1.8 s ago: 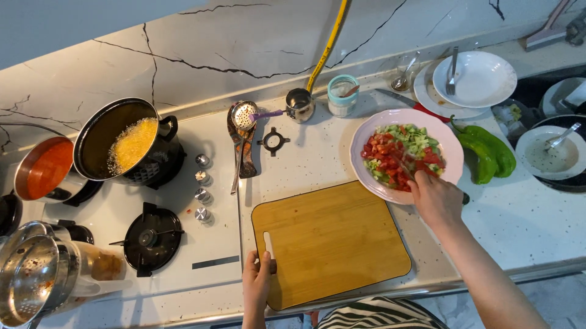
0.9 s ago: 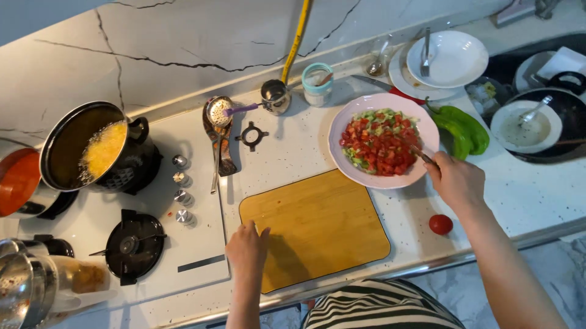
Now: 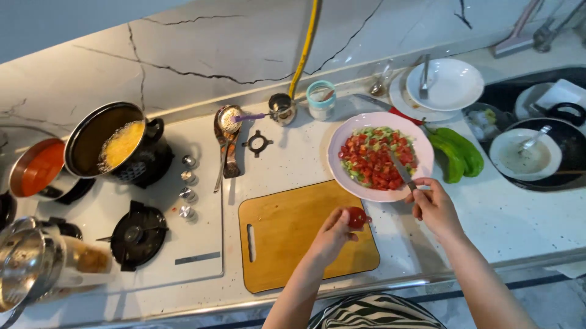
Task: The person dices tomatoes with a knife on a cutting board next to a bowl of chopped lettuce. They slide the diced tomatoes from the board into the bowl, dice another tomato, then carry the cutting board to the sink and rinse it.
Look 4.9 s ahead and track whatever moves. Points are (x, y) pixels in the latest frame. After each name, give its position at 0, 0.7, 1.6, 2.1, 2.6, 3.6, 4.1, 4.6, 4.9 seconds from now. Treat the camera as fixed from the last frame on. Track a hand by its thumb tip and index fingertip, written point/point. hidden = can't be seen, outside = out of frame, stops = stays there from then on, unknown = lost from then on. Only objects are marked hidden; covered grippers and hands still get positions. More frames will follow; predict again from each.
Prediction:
dark-handled paring knife: (405, 175) (327, 232) (305, 245) (305, 245) (320, 241) (423, 223) (407, 229) (354, 242) (348, 236)
red tomato: (356, 218) (290, 236) (293, 255) (296, 258) (302, 253) (398, 214) (396, 241) (349, 255) (335, 243)
left hand: (349, 216)/(356, 212) (295, 247)/(290, 226) (279, 256)/(294, 239) (282, 265)/(299, 249) (293, 264)/(309, 244) (401, 225)/(390, 206) (385, 248)/(392, 230) (330, 248)/(354, 237) (321, 244)/(338, 229)
right hand: (414, 191)/(414, 188) (333, 244)/(343, 246) (288, 273)/(316, 254) (290, 278)/(322, 257) (308, 270)/(333, 260) (429, 224)/(435, 251) (393, 260)/(417, 237) (343, 274)/(367, 245) (334, 259)/(357, 252)

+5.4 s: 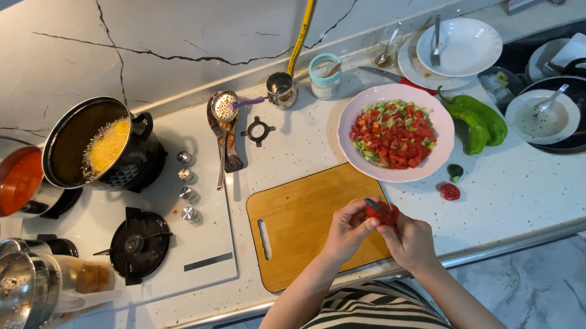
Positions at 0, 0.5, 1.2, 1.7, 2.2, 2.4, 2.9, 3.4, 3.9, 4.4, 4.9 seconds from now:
dark-handled paring knife: (378, 207) (420, 200) (438, 183) (351, 219) (329, 226) (317, 218) (339, 233) (321, 229) (326, 231) (324, 235) (323, 250)
red tomato: (381, 213) (415, 199) (394, 198) (318, 218) (308, 217) (309, 215) (297, 221) (299, 223) (299, 220) (295, 235) (301, 235)
tomato core scrap: hidden (434, 201) (443, 176) stops
left hand: (376, 221)/(378, 201) (423, 207)/(417, 188) (389, 204)/(386, 190) (327, 227)/(314, 210) (315, 225)/(302, 210) (315, 225)/(302, 209) (305, 223)/(294, 212) (307, 227)/(296, 218) (305, 224)/(295, 217) (302, 238)/(290, 232) (304, 243)/(297, 234)
right hand: (378, 225)/(383, 213) (431, 208)/(428, 229) (453, 178)/(462, 202) (362, 233)/(360, 218) (335, 238)/(346, 238) (324, 228)/(336, 229) (347, 244)/(359, 248) (327, 241)/(339, 243) (330, 243)/(343, 248) (330, 244)/(341, 250) (326, 264)/(339, 268)

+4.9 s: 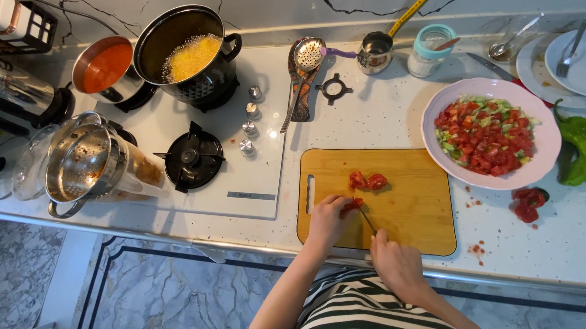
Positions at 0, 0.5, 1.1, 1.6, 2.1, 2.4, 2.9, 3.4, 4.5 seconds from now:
dark-handled paring knife: (370, 225) (372, 224) (364, 227) (366, 225) (389, 220) (361, 217) (360, 212) (364, 219) (351, 217)
red tomato: (353, 203) (354, 197) (350, 202) (349, 196) (363, 190) (357, 187) (350, 192) (350, 191) (337, 190)
left hand: (354, 211)/(350, 201) (352, 202)/(350, 199) (348, 211)/(345, 205) (340, 200)/(336, 200) (352, 186)/(357, 169) (345, 181)/(352, 171) (344, 200)/(341, 194) (335, 195)/(332, 192) (328, 196)/(326, 186)
right hand: (370, 238)/(380, 246) (375, 239)/(386, 247) (365, 240)/(376, 248) (370, 240)/(381, 247) (397, 237)/(409, 246) (363, 233)/(376, 242) (359, 225)/(372, 232) (366, 233)/(378, 246) (354, 230)/(365, 240)

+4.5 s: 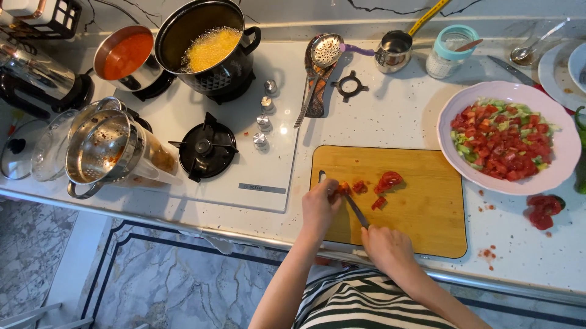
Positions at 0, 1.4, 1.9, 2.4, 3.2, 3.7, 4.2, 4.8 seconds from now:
dark-handled paring knife: (361, 217) outside (458, 205) (367, 208) (382, 217) (366, 218) (358, 209) (369, 219)
red tomato: (348, 188) (402, 179) (355, 190) (346, 196) (348, 195) (352, 194) (355, 192) (356, 190)
left hand: (339, 194)/(337, 184) (409, 186)/(404, 164) (355, 195)/(349, 178) (338, 212)/(346, 189) (347, 208)/(348, 195) (349, 210)/(345, 198) (350, 206)/(346, 198) (349, 204)/(343, 196)
right hand: (363, 230)/(374, 240) (482, 305)/(484, 294) (444, 220)/(428, 226) (370, 216)/(383, 219) (390, 227)/(403, 232) (366, 232)/(377, 239) (361, 222)/(372, 228) (372, 233)/(385, 243)

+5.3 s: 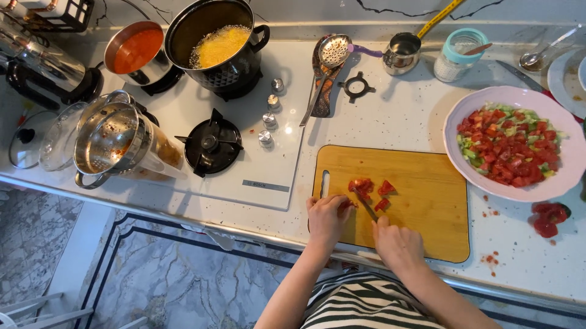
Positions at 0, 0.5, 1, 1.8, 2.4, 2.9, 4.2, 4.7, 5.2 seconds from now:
wooden cutting board: (390, 202) (390, 202) (390, 202) (390, 202) (387, 200) (381, 206) (432, 159) (419, 145) (388, 138)
dark-handled paring knife: (371, 212) (357, 217) (364, 224) (361, 217) (442, 206) (460, 204) (468, 157) (505, 167) (530, 163)
red tomato: (360, 191) (359, 192) (360, 193) (363, 191) (368, 189) (366, 195) (494, 139) hidden hidden
left hand: (350, 208)/(345, 199) (347, 208)/(344, 202) (345, 202)/(343, 198) (346, 202)/(344, 199) (321, 197)/(309, 197) (316, 201)/(313, 207) (365, 156)/(371, 156) (354, 147)/(359, 146) (318, 153)/(321, 159)
right hand: (372, 225)/(383, 232) (357, 229)/(369, 236) (367, 237)/(379, 247) (363, 228)/(373, 242) (441, 224)/(452, 226) (459, 221)/(463, 227) (481, 173)/(490, 177) (513, 180)/(522, 182) (533, 190)/(542, 194)

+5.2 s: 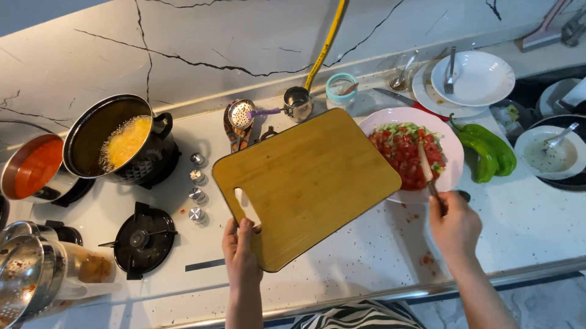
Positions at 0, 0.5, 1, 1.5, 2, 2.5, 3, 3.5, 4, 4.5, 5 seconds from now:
wooden cutting board: (306, 187) (282, 194) (373, 193) (410, 180) (418, 169) (474, 147) outside outside outside outside outside
dark-handled paring knife: (428, 172) (370, 254) stops
tomato core scrap: (455, 208) (455, 208) hidden hidden hidden (531, 120) hidden hidden hidden hidden (584, 108)
dark green vegetable end: (464, 196) (464, 196) (480, 198) (496, 200) (508, 146) (517, 107) hidden hidden hidden hidden hidden
left hand: (243, 222)/(249, 225) (227, 244)/(236, 246) (330, 249)/(337, 252) (370, 239)/(376, 240) (374, 222)/(382, 225) (445, 196)/(445, 195) (560, 153)/(559, 151) outside outside (574, 134)/(575, 134) outside
right hand: (430, 199)/(437, 200) (423, 220)/(439, 210) (456, 220)/(456, 209) (491, 225)/(488, 215) (537, 183)/(543, 177) (539, 94)/(529, 101) outside outside outside outside outside

